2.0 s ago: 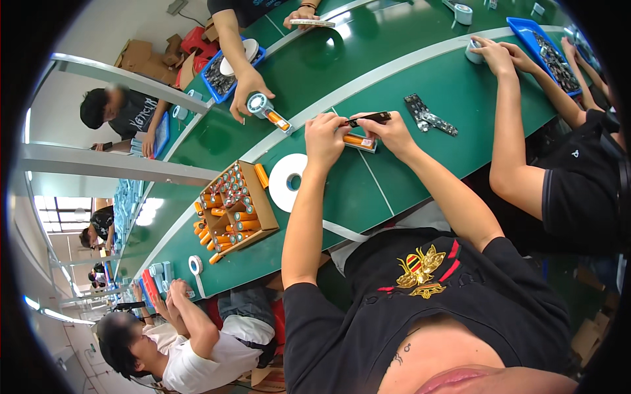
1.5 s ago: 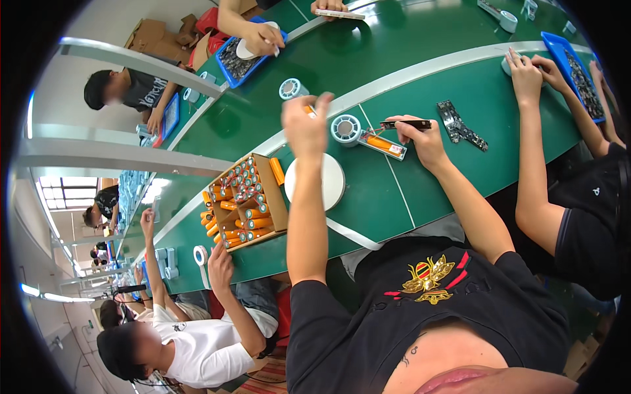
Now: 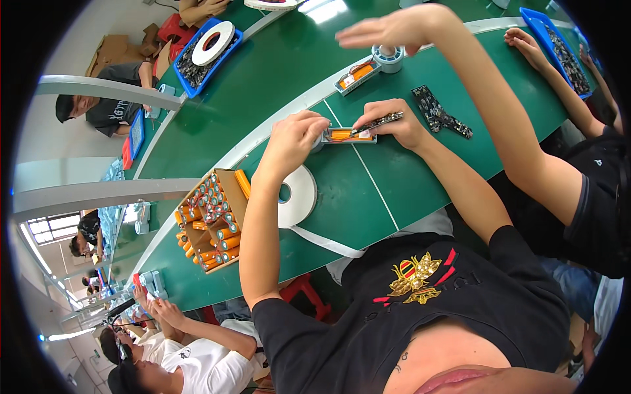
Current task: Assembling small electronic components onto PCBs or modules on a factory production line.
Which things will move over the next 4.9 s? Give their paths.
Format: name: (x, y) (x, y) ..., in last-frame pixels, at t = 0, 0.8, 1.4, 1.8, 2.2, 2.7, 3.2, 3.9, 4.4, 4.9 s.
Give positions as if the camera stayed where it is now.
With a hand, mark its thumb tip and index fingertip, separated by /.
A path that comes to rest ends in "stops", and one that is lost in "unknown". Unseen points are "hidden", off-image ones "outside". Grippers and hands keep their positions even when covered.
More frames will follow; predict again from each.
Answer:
narrow black circuit board: (378, 122) (373, 117) (371, 121) (370, 130) (372, 132) (373, 128) (374, 124) (359, 117) (358, 132) (354, 136)
left hand: (330, 131)/(325, 121) (334, 130)/(333, 125) (341, 128)/(336, 131) (343, 127)/(336, 132) (344, 127)/(337, 133) (343, 127)/(339, 126) (345, 131)/(340, 127) (333, 128)/(329, 126) (315, 147)/(320, 138) (320, 142)/(320, 135)
right hand: (373, 133)/(358, 127) (364, 125)/(353, 120) (361, 125)/(352, 116) (362, 131)/(354, 120) (363, 134)/(354, 121) (368, 134)/(355, 123) (366, 128)/(356, 119) (353, 122)/(345, 115) (357, 137)/(346, 127) (358, 142)/(346, 131)

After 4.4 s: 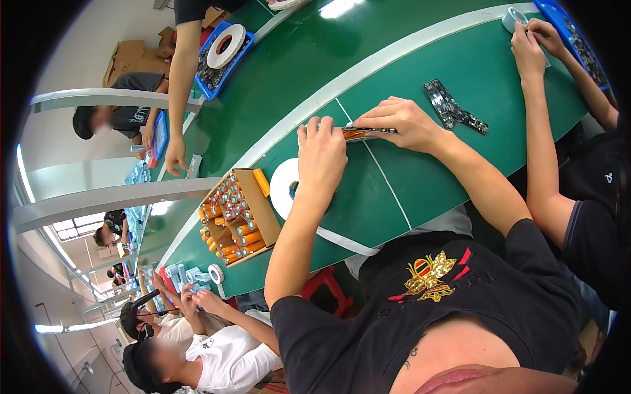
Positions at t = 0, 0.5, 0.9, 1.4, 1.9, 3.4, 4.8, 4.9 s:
light blue handheld fan housing with orange battery: (349, 135) (348, 134) (349, 133) (354, 138) (363, 126) (318, 149) (343, 149) (339, 151)
narrow black circuit board: (370, 130) (370, 130) (371, 129) (377, 138) (379, 121) (333, 143) (355, 143) (350, 147)
left hand: (329, 145)/(334, 137) (333, 141)/(332, 135) (339, 152)/(339, 140) (330, 151)/(336, 139) (340, 146)/(343, 135) (341, 148)/(336, 123) (356, 139)/(358, 129) (355, 139)/(358, 128)

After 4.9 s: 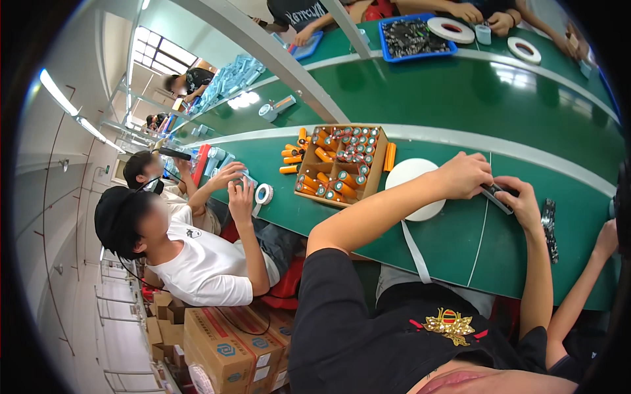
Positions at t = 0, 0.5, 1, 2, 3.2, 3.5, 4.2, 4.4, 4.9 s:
light blue handheld fan housing with orange battery: (492, 193) (483, 84) (593, 129) stops
narrow black circuit board: (498, 197) (492, 84) (581, 106) stops
narrow black circuit board: hidden hidden (540, 204) (539, 202) (516, 181) (517, 185) (515, 186) (516, 187) (520, 189)
white foam tape roll with red core: (450, 30) (450, 30) (450, 30) (450, 30) (450, 30) (450, 30) (450, 30) (452, 28) (463, 35)
left hand: (481, 193)/(489, 187) (477, 90)/(481, 88) (470, 107)/(474, 81) (492, 228)/(498, 221) (450, 168)/(443, 168) (450, 171)/(445, 171) (471, 77)/(468, 72) (460, 49)/(457, 35) (464, 54)/(462, 40)
right hand: (500, 197)/(497, 183) (561, 198)/(566, 190) (539, 205)/(548, 194) (532, 198)/(542, 179) (514, 182)/(513, 174) (513, 185)/(513, 176) (509, 191)/(520, 172) (504, 189)/(514, 172) (508, 188)/(513, 176)

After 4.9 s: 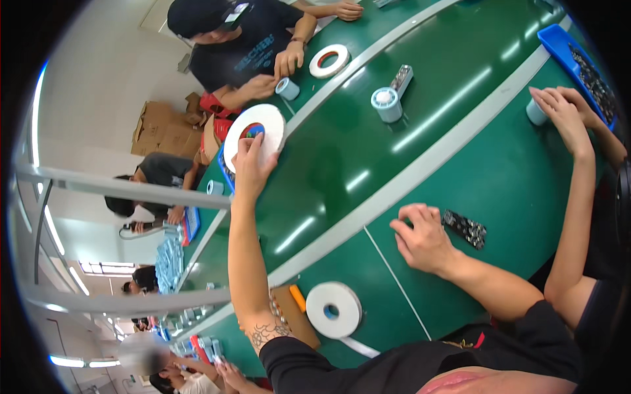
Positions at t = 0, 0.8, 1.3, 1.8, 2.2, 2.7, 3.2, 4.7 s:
white foam tape roll with red core: (254, 138) (322, 254) (307, 268) (306, 272) (308, 274) (319, 274) (261, 291) (263, 288)
left hand: (271, 153)/(261, 138) (323, 264)/(298, 237) (350, 277)/(306, 252) (339, 283)/(301, 257) (341, 283)/(305, 259) (351, 288)/(322, 258) (296, 301)/(260, 281) (295, 291)/(256, 281)
right hand: (401, 236)/(395, 224) (354, 266)/(342, 225) (356, 276)/(343, 264) (365, 275)/(356, 266) (376, 259)/(359, 248) (360, 285)/(351, 287) (316, 203)/(316, 197) (307, 291)/(276, 301)

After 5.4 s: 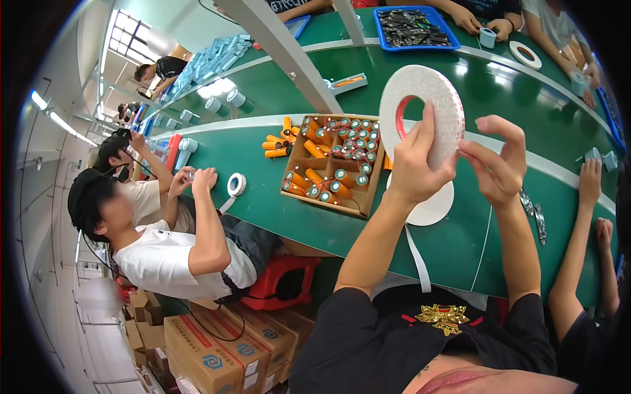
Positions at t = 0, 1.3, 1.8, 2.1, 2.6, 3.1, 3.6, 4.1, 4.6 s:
narrow black circuit board: (525, 202) (525, 202) (525, 202) (525, 202) (525, 202) (525, 202) (525, 202) (525, 202) (506, 180)
white foam tape roll with red core: (421, 117) hidden (418, 126) (466, 155) (465, 153) (459, 149) (445, 134) (447, 25) (469, 31)
light blue handheld fan housing with orange battery: (341, 86) (341, 86) (341, 86) (341, 86) (341, 86) (341, 86) (341, 86) (341, 86) (492, 144)
left hand: (451, 156)/(426, 97) (422, 139)/(420, 106) (452, 169)/(436, 125) (476, 203)/(484, 151) (479, 202)/(481, 146) (476, 200)/(477, 143) (469, 184)/(470, 128) (460, 71)/(445, 39) (455, 147)/(478, 129)
right hand: (462, 154)/(463, 141) (537, 166)/(542, 170) (494, 90)/(497, 90) (448, 82)/(449, 82) (429, 81)/(428, 81) (449, 81)/(463, 72) (505, 154)/(506, 166) (527, 168)/(528, 177) (508, 194)/(514, 185)

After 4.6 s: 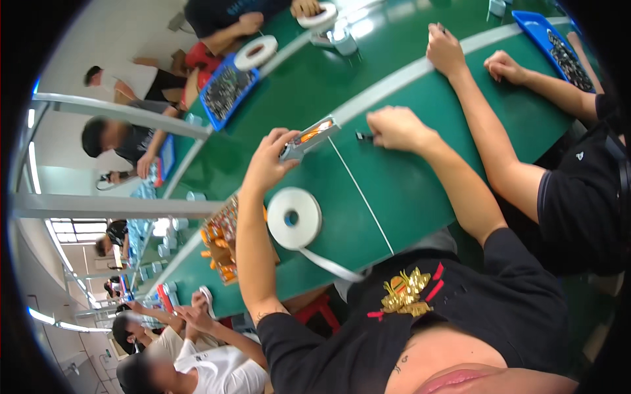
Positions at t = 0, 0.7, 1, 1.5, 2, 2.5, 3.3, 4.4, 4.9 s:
narrow black circuit board: (367, 136) (353, 115) (356, 118) (354, 122) (359, 125) (360, 128) (331, 148) (347, 149) (333, 163)
light blue handheld fan housing with orange battery: (305, 141) (335, 169) (337, 177) (346, 174) (349, 177) (340, 176) (319, 183) stops
left hand: (296, 163)/(299, 134) (343, 174)/(342, 161) (335, 169)/(335, 168) (337, 170)/(335, 168) (336, 170)/(336, 166) (325, 168)/(325, 165) (333, 167)/(332, 167) (326, 167)/(330, 163) (331, 166)/(332, 163)
right hand: (379, 144)/(379, 131) (363, 115)/(364, 106) (362, 125)/(363, 118) (347, 129)/(351, 117) (349, 133)/(352, 124) (345, 139)/(346, 128) (350, 148)/(345, 142) (350, 131)/(349, 137) (350, 156)/(337, 151)

